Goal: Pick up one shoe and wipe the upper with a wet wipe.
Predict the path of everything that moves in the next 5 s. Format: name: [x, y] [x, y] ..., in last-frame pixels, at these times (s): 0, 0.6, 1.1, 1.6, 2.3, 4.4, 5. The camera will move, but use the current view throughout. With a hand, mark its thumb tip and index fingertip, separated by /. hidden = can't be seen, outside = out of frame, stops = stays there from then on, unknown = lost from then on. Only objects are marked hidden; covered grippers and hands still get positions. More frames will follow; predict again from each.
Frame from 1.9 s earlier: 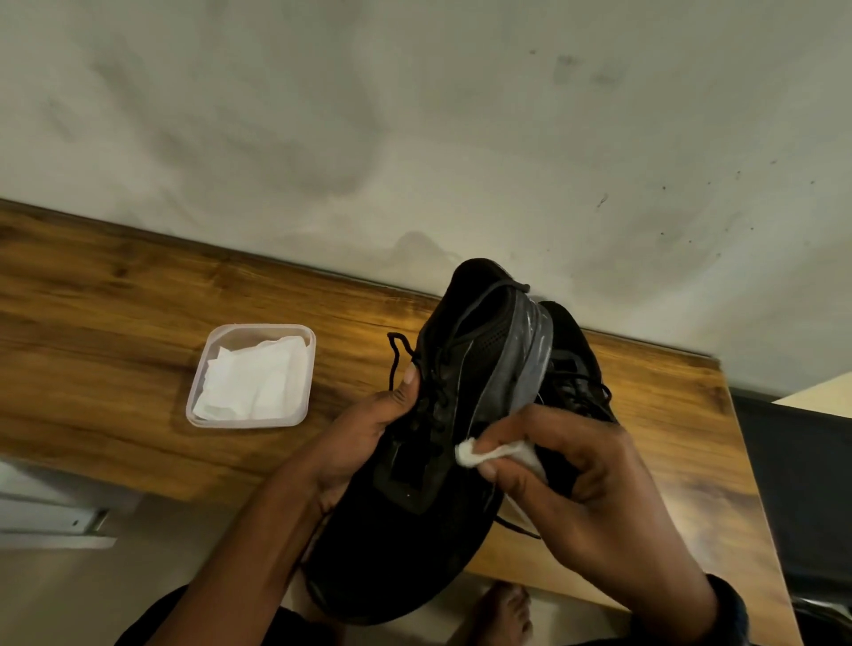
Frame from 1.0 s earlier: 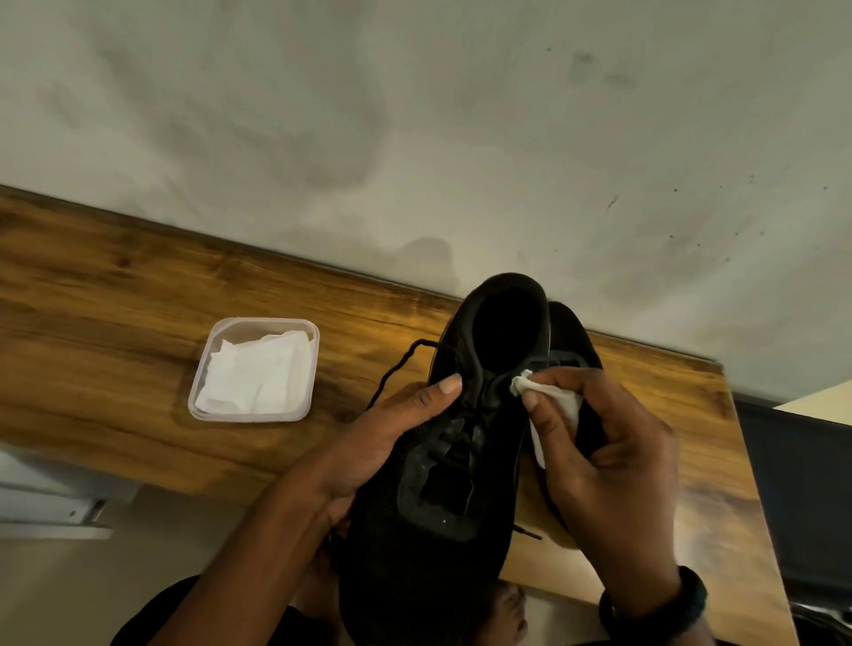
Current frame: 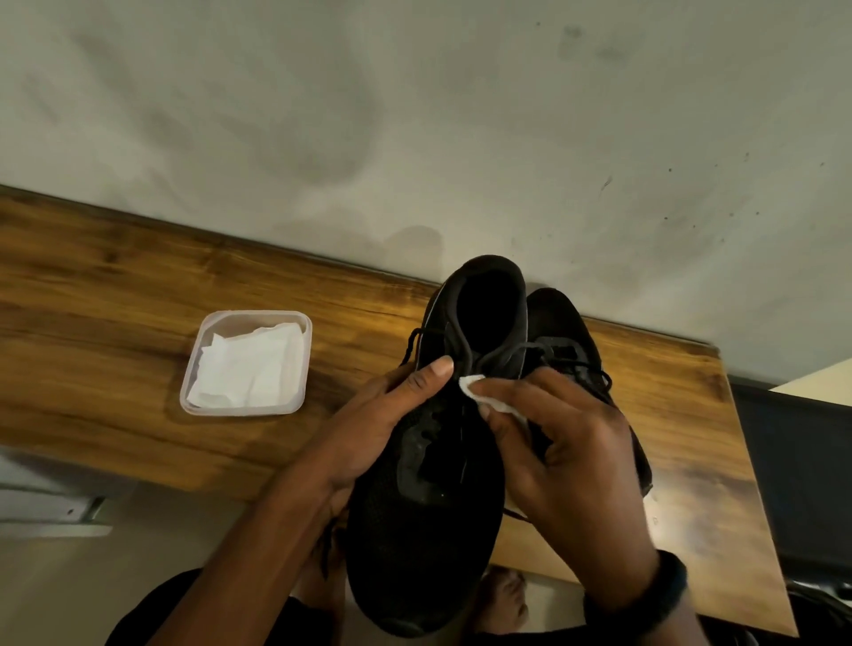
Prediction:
black sneaker: [439, 446] [431, 424] [428, 406] [442, 413] [439, 417] [409, 423] [409, 424]
folded white wet wipe: [490, 397] [466, 470] [442, 472] [424, 438] [440, 447] [529, 409] [530, 438]
left hand: [444, 364]/[462, 376] [427, 347]/[454, 361] [416, 341]/[452, 348] [441, 350]/[458, 363] [434, 341]/[460, 359] [374, 346]/[416, 372] [380, 344]/[438, 382]
right hand: [485, 406]/[473, 381] [466, 470]/[440, 455] [418, 476]/[415, 473] [424, 445]/[399, 429] [443, 451]/[413, 428] [535, 397]/[512, 377] [493, 427]/[490, 426]

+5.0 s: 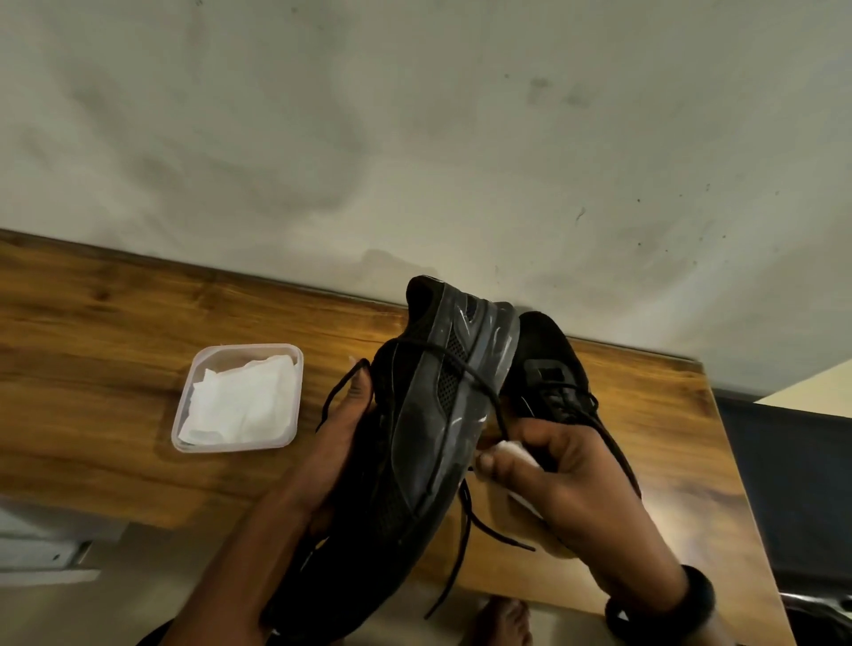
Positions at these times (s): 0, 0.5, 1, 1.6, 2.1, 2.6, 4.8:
black sneaker: [399, 456] [429, 474] [417, 482] [409, 456] [411, 458] [414, 471] [419, 497]
folded white wet wipe: [516, 466] [398, 186] [432, 292] [465, 462] [472, 475] [475, 467] [526, 411]
left hand: [368, 376]/[426, 413] [412, 395]/[448, 405] [395, 378]/[438, 391] [374, 372]/[406, 390] [373, 377]/[408, 398] [404, 372]/[433, 397] [400, 416]/[427, 416]
right hand: [481, 457]/[477, 455] [373, 184]/[354, 183] [407, 299]/[404, 252] [461, 464]/[443, 449] [465, 479]/[448, 469] [469, 466]/[450, 458] [507, 414]/[502, 396]

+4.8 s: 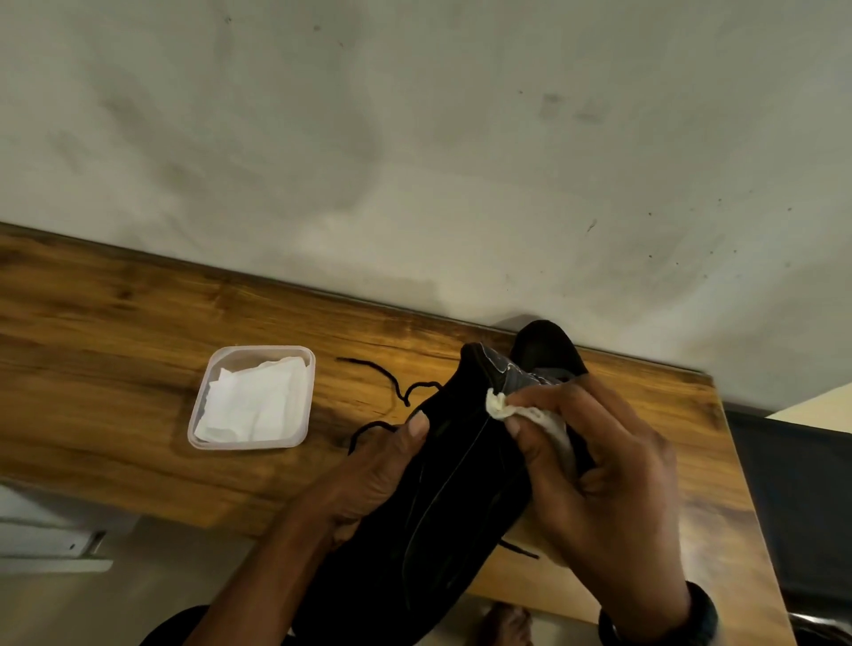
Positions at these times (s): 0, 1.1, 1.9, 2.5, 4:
black sneaker: [426, 499] [426, 487] [413, 478] [419, 471] [402, 465]
folded white wet wipe: [532, 420] [570, 405] [498, 457] [513, 426] [465, 486]
left hand: [410, 421]/[436, 420] [418, 385]/[450, 414] [395, 377]/[434, 407] [388, 376]/[423, 405] [375, 349]/[398, 386]
right hand: [515, 422]/[510, 404] [548, 403]/[555, 395] [488, 454]/[473, 440] [501, 428]/[489, 408] [455, 493]/[444, 480]

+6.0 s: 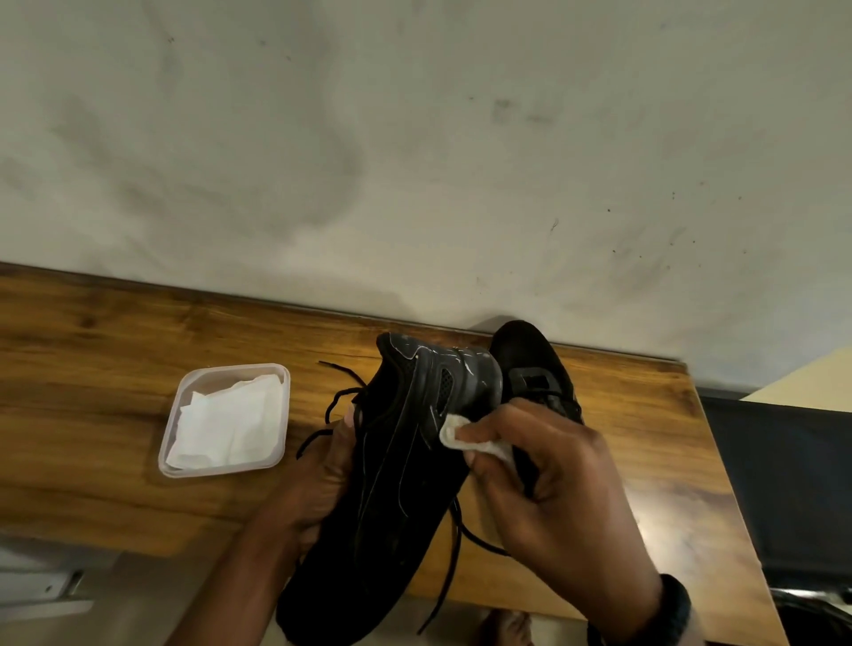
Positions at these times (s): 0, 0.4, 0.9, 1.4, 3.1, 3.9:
black sneaker: [395, 486] [397, 492] [393, 492] [402, 484] [395, 464] [409, 446]
folded white wet wipe: [477, 441] [468, 428] [453, 439] [453, 431] [487, 415] [524, 411]
left hand: [357, 386]/[374, 425] [367, 407]/[387, 433] [373, 411]/[404, 442] [385, 428]/[414, 430] [352, 409]/[369, 423] [342, 395]/[378, 408]
right hand: [470, 454]/[457, 440] [463, 439]/[450, 417] [456, 445]/[430, 424] [461, 443]/[442, 404] [493, 434]/[471, 387] [512, 415]/[500, 371]

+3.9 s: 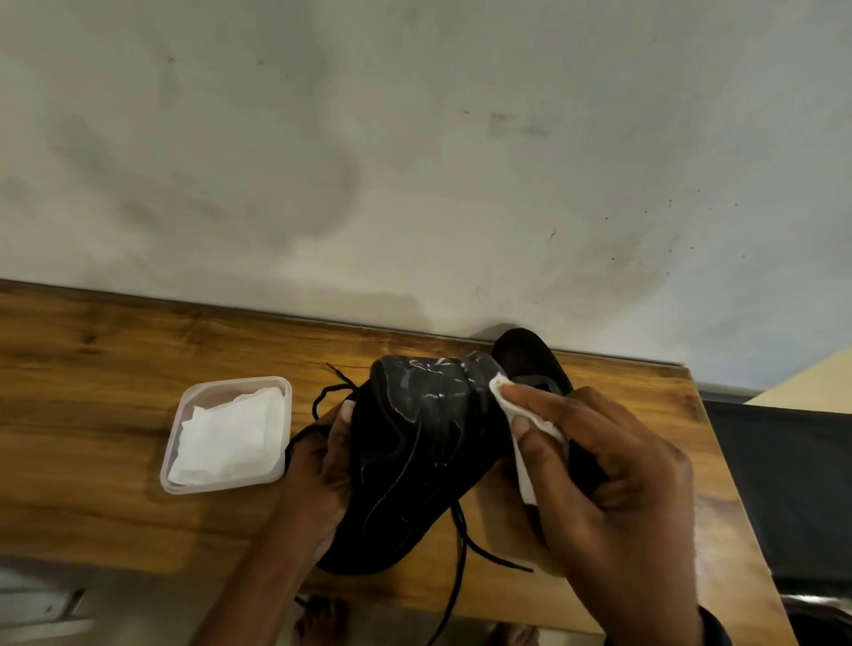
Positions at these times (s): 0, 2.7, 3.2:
black sneaker: [413, 459] [405, 487] [422, 483]
folded white wet wipe: [527, 424] [457, 478] [453, 553]
left hand: [344, 409]/[380, 422] [369, 418]/[345, 393] [356, 428]/[350, 397]
right hand: [515, 429]/[502, 384] [448, 498]/[419, 462] [437, 537]/[401, 522]

